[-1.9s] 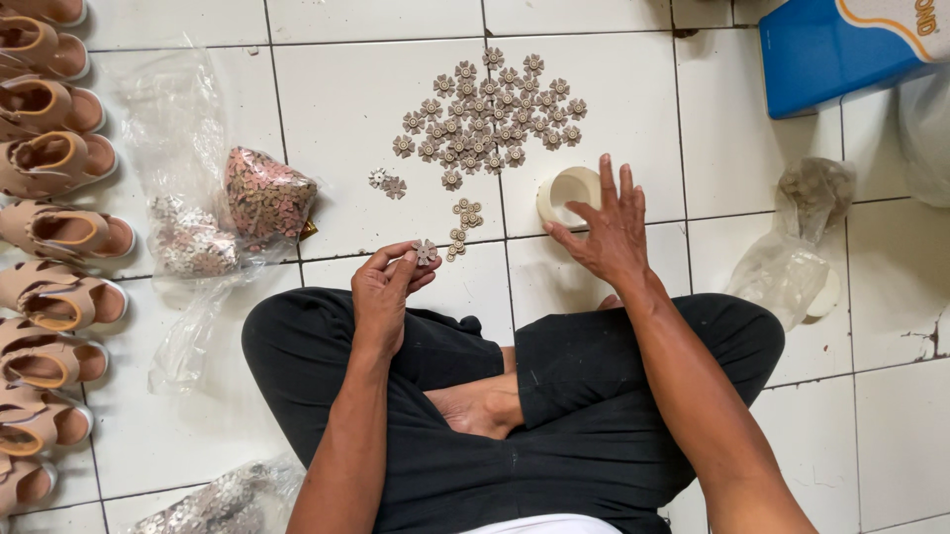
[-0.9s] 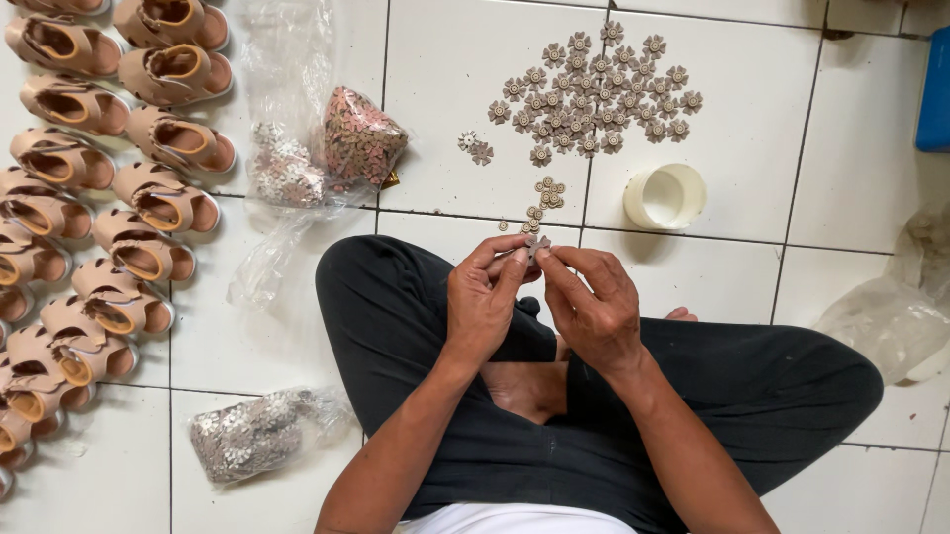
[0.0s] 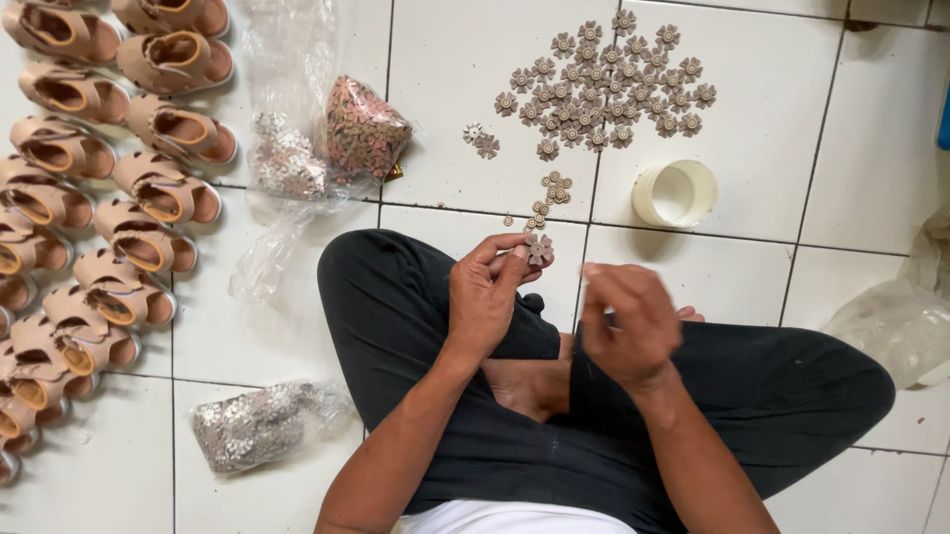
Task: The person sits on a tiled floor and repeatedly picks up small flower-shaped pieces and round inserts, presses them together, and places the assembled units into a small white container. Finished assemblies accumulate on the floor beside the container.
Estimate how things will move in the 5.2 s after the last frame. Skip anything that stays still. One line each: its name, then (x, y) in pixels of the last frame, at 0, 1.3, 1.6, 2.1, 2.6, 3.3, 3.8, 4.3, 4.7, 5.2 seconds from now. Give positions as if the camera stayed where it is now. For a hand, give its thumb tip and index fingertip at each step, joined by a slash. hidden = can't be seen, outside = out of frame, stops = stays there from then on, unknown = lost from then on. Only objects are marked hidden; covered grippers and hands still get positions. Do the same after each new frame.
taupe flower-shaped piece: (539, 249) (501, 238) (498, 239) (502, 243) (509, 243) (506, 243) (508, 245) (531, 252) (541, 255) (541, 255)
small round beige insert: hidden hidden hidden hidden (583, 225) (584, 214) (585, 218) (550, 256) (541, 257) (542, 255)
left hand: (525, 250)/(536, 239) (482, 238)/(494, 231) (482, 240)/(494, 231) (485, 243)/(498, 233) (492, 244)/(503, 235) (490, 242)/(502, 234) (493, 244)/(504, 236) (515, 251)/(527, 241) (524, 256)/(536, 245) (530, 258)/(542, 247)
right hand: (593, 274)/(593, 261) (563, 215)/(568, 181) (572, 218)/(559, 188) (570, 223)/(560, 199) (583, 222)/(595, 209) (584, 218)/(582, 190) (586, 214)/(589, 196) (563, 256)/(585, 234) (555, 259)/(575, 237) (545, 267)/(570, 243)

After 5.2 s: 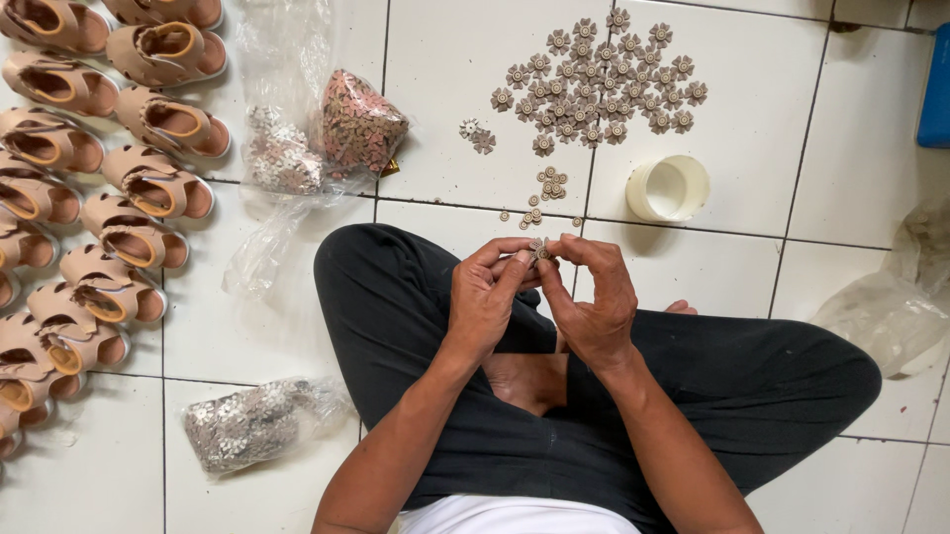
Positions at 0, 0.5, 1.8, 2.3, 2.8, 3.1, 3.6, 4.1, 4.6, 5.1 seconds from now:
taupe flower-shaped piece: (537, 249) (541, 249) (543, 265) (544, 267) (541, 265) (540, 269) (531, 156) (519, 141) stops
small round beige insert: (539, 249) (541, 249) (543, 265) (544, 267) (541, 265) (540, 269) (531, 156) (519, 141) stops
left hand: (526, 253)/(538, 242) (529, 254)/(541, 243) (527, 264)/(539, 266) (543, 270)/(549, 274) (504, 245)/(544, 269) (510, 253)/(544, 272) (489, 215)/(493, 207) (509, 217)/(515, 246) (575, 275)/(591, 248) (503, 229)/(499, 233)
right hand: (542, 262)/(567, 237) (541, 259)/(564, 241) (556, 259)/(576, 215) (556, 264)/(576, 226) (552, 263)/(571, 223) (550, 265)/(570, 221) (538, 146)/(555, 112) (549, 166)/(559, 132) (622, 185)/(625, 133) (515, 159)/(551, 106)

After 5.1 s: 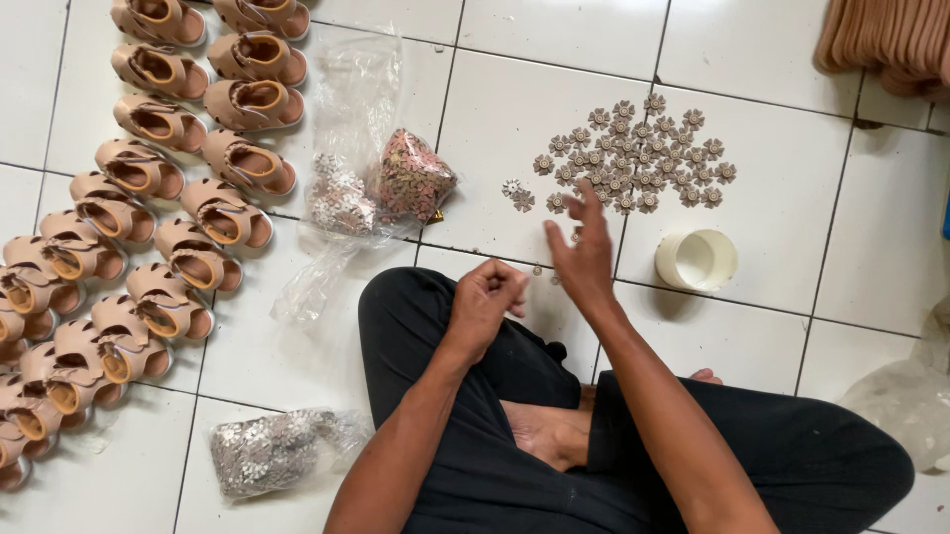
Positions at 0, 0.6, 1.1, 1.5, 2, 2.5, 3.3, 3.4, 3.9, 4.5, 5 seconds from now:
taupe flower-shaped piece: (522, 199) (534, 249) (534, 276) (528, 269) (554, 290) (573, 303) (563, 301) (553, 295) (521, 270) (525, 270) (547, 287)
small round beige insert: (606, 281) (606, 281) (606, 281) (606, 281) (606, 281) (606, 281) (606, 281) (606, 281) (601, 281) (595, 281) (582, 294)
left hand: (532, 281)/(528, 284) (524, 261)/(521, 253) (519, 265)/(527, 261) (512, 265)/(521, 259) (538, 287)/(550, 283) (557, 300)/(567, 293) (546, 294)/(559, 294) (535, 287)/(549, 288) (502, 267)/(516, 269) (508, 265)/(521, 265) (532, 281)/(546, 280)
right hand: (549, 216)/(586, 171) (530, 249)/(551, 193) (651, 272)/(681, 246) (647, 272)/(673, 257) (618, 321)/(625, 299) (581, 320)/(575, 302) (603, 320)/(633, 310) (632, 306)/(665, 291) (601, 275)/(608, 243) (594, 280)/(607, 260) (585, 298)/(616, 267)

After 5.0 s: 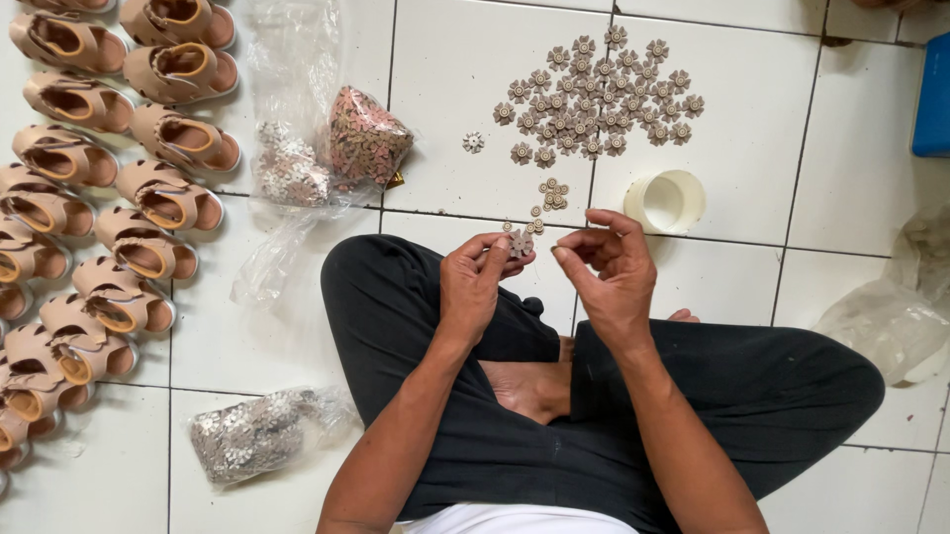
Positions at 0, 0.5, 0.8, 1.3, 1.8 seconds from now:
taupe flower-shaped piece: (518, 243) (533, 252) (532, 251) (536, 258) (539, 265)
small round beige insert: (555, 248) (534, 251) (533, 251) (536, 258) (539, 265)
left hand: (504, 239)/(519, 238) (517, 248)/(531, 245) (521, 250)/(535, 247) (524, 255)/(537, 250) (535, 266)/(539, 260)
right hand: (559, 252)/(587, 216) (547, 258)/(573, 226) (536, 263)/(560, 231) (546, 256)/(578, 216) (552, 257)/(571, 221)

